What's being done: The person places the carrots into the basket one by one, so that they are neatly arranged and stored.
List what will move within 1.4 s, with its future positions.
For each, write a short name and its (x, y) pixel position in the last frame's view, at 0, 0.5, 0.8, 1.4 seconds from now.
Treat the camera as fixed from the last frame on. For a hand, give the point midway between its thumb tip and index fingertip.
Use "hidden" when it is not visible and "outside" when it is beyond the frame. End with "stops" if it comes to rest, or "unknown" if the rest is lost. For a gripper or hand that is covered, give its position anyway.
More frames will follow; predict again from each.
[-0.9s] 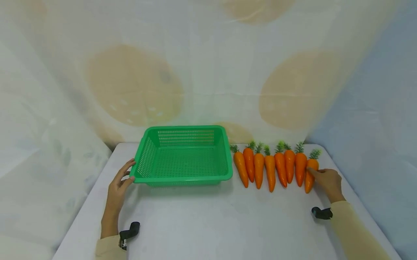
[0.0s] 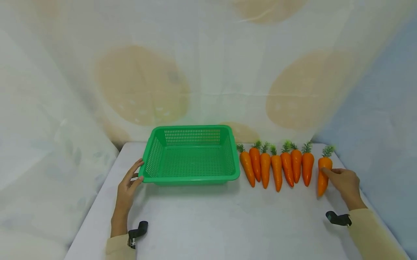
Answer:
orange toy carrot: (324, 173) (319, 168) (313, 165) (295, 158)
right hand: (329, 171) (324, 166) (318, 162) (299, 153)

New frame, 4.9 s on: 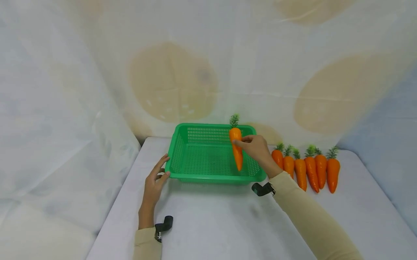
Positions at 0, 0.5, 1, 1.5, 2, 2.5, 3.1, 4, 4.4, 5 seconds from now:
orange toy carrot: (237, 146) (227, 147) (217, 148) (206, 150) (199, 152) (193, 154) (189, 156) stops
right hand: (238, 141) (228, 142) (218, 144) (208, 146) (201, 149) (194, 153) (193, 154) (196, 156) (203, 153) (221, 147)

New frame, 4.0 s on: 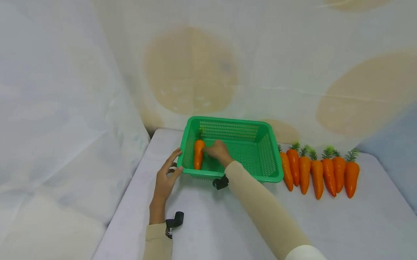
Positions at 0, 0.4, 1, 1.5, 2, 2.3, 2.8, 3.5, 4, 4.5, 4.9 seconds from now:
right hand: (208, 152) (216, 149) (237, 144) (267, 148) (300, 153) (314, 156) (337, 162) (362, 172) (358, 180) (360, 182) (364, 181)

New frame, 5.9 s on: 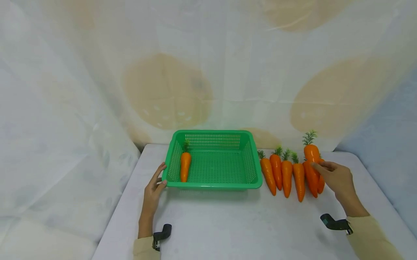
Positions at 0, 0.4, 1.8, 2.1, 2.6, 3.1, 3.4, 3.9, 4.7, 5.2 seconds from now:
orange toy carrot: (313, 162) (303, 160) (270, 156) (264, 156) (251, 156) (239, 155) (233, 155) (222, 156) (205, 159) (200, 160)
right hand: (319, 164) (308, 160) (274, 156) (267, 156) (254, 156) (242, 156) (236, 156) (225, 157) (209, 160) (203, 163)

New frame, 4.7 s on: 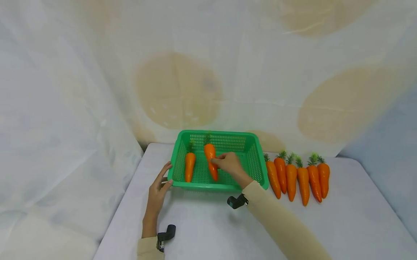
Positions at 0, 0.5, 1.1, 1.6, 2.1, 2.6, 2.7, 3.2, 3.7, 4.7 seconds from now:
orange toy carrot: (211, 160) (206, 161) (203, 164) stops
right hand: (214, 161) (208, 164) (207, 167) (204, 168) (203, 168) (211, 163) (213, 160) (229, 158) (250, 158) (292, 162)

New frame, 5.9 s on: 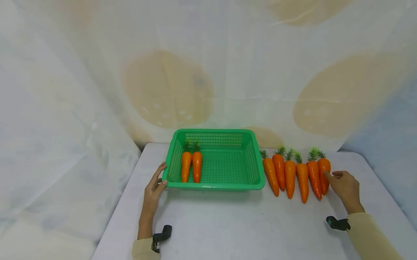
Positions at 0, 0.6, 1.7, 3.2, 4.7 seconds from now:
orange toy carrot: (324, 174) (325, 174) (328, 175) (326, 169) (315, 166)
right hand: (332, 174) (328, 178) (334, 178) (334, 172) (323, 169)

